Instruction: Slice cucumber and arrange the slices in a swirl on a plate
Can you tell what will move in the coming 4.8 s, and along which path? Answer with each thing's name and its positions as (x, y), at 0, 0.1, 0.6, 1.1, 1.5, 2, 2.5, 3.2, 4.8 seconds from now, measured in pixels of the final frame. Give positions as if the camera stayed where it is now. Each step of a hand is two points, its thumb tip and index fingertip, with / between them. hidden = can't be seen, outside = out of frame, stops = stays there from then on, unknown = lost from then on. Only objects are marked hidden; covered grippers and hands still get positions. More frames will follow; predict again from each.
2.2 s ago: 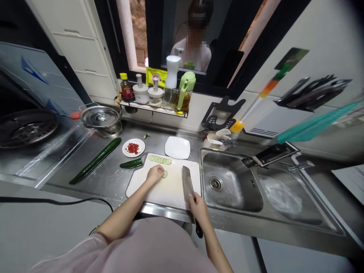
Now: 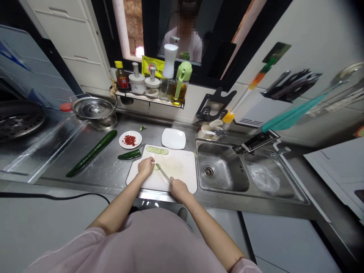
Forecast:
kitchen knife with black handle: (164, 174) (165, 175) (165, 175) (166, 175) (165, 175) (165, 176) (177, 180) (177, 176) (184, 178)
round cucumber slice: (156, 167) (156, 167) (156, 167) (156, 167) (155, 167) (156, 167) (159, 166) (150, 155) (148, 155)
left hand: (153, 163)/(154, 162) (153, 163)/(154, 161) (153, 163)/(154, 161) (156, 167)/(154, 164) (155, 167)/(154, 164) (154, 165)/(155, 162) (156, 164)/(157, 163) (146, 152)/(149, 151) (167, 150)/(168, 151)
right hand: (173, 184)/(171, 183) (174, 185)/(171, 183) (174, 185)/(171, 183) (174, 186)/(172, 184) (173, 187)/(171, 183) (173, 186)/(171, 183) (182, 189)/(181, 189) (182, 185)/(181, 187) (188, 187)/(187, 184)

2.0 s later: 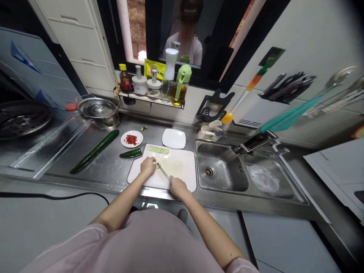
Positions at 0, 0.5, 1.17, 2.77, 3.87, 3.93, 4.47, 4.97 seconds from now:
kitchen knife with black handle: (165, 174) (177, 178) (177, 175) (184, 176) (184, 177) (185, 177) (179, 175) (173, 175)
round cucumber slice: (157, 165) (160, 165) (150, 154) stops
round cucumber slice: hidden hidden hidden (168, 152) hidden hidden (166, 163) (161, 164)
left hand: (155, 164)/(155, 161) (157, 163)/(158, 162) (147, 151)/(150, 150) (167, 149)/(169, 150) (169, 151)/(170, 152) (169, 151)/(170, 152) (163, 163)/(163, 163) (158, 163)/(159, 161)
right hand: (173, 184)/(171, 181) (182, 187)/(181, 187) (182, 183)/(181, 185) (188, 185)/(187, 182) (188, 186)/(187, 185) (188, 186)/(187, 185) (184, 184)/(183, 185) (179, 184)/(179, 185)

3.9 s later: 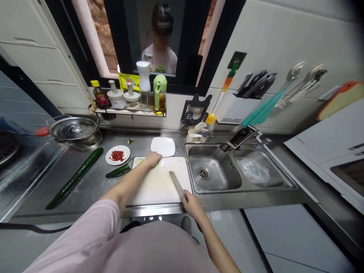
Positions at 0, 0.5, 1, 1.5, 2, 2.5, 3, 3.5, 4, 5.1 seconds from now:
kitchen knife with black handle: (177, 186) (171, 185) (165, 186) (163, 185) (161, 183) (159, 182) (162, 184) (160, 183) (161, 183) (163, 185)
round cucumber slice: hidden (156, 175) (152, 176) (152, 176) (152, 176) (152, 176) (152, 177) (151, 177) (152, 177) (142, 172)
left hand: (158, 161)/(160, 161) (154, 175)/(154, 174) (148, 176)/(149, 174) (147, 174)/(148, 173) (148, 174)/(148, 173) (148, 174)/(148, 173) (149, 175)/(149, 173) (149, 176)/(149, 175) (148, 176)/(150, 174) (138, 173)/(140, 171)
right hand: (182, 195)/(181, 194) (177, 194)/(177, 195) (172, 195)/(173, 195) (173, 194)/(172, 194) (170, 191)/(168, 190) (170, 191)/(168, 190) (171, 192)/(169, 190) (170, 192)/(169, 190) (170, 192)/(169, 191) (172, 193)/(171, 192)

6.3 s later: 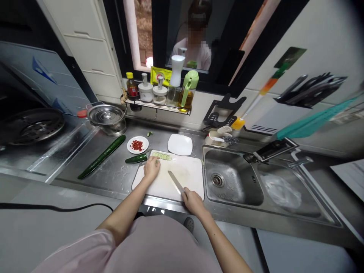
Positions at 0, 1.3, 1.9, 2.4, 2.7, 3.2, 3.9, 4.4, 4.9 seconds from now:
kitchen knife with black handle: (176, 183) (186, 182) (177, 179) (175, 179) stops
left hand: (158, 161)/(159, 158) (169, 165)/(170, 163) (166, 163)/(168, 163) stops
right hand: (183, 193)/(184, 193) (190, 193)/(190, 194) (185, 190)/(183, 191) (183, 191)/(180, 188) (183, 190)/(179, 187) (181, 188)/(178, 184) (181, 188)/(178, 184) (181, 188)/(178, 185) (183, 192)/(179, 188)

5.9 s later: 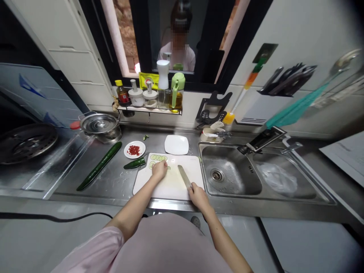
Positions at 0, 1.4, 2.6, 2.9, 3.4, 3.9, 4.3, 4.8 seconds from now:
kitchen knife with black handle: (185, 178) (186, 178) (187, 178) (186, 178) (179, 181) (177, 181) (177, 181) (175, 179)
round cucumber slice: hidden hidden (166, 158) (170, 168) (166, 171) stops
left hand: (165, 167)/(166, 166) (159, 161)/(159, 160) (163, 157)/(166, 157) (168, 166)/(168, 164) (162, 168)/(163, 166) stops
right hand: (190, 187)/(191, 188) (190, 186)/(190, 188) (191, 187)/(191, 188) (191, 187)/(190, 187) (187, 189)/(187, 191) (186, 189)/(186, 190) (185, 190)/(185, 189) (186, 188)/(183, 187)

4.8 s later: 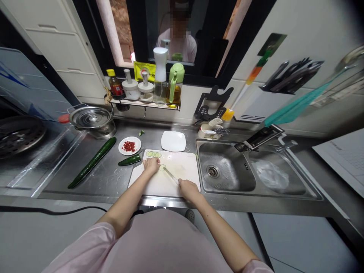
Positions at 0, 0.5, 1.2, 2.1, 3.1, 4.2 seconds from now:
kitchen knife with black handle: (172, 176) (169, 173) (169, 174) (170, 175) (185, 173) (185, 173)
round cucumber slice: (163, 168) (163, 168) (163, 168) (163, 168) (164, 168) (145, 167)
left hand: (159, 164)/(159, 163) (159, 164)/(159, 163) (159, 164)/(159, 163) (159, 165)/(159, 163) (160, 166)/(161, 165) (145, 167)/(146, 166)
right hand: (182, 186)/(179, 184) (180, 183)/(177, 181) (179, 183)/(177, 182) (180, 184)/(179, 183) (189, 183)/(190, 183) (190, 183)/(189, 181)

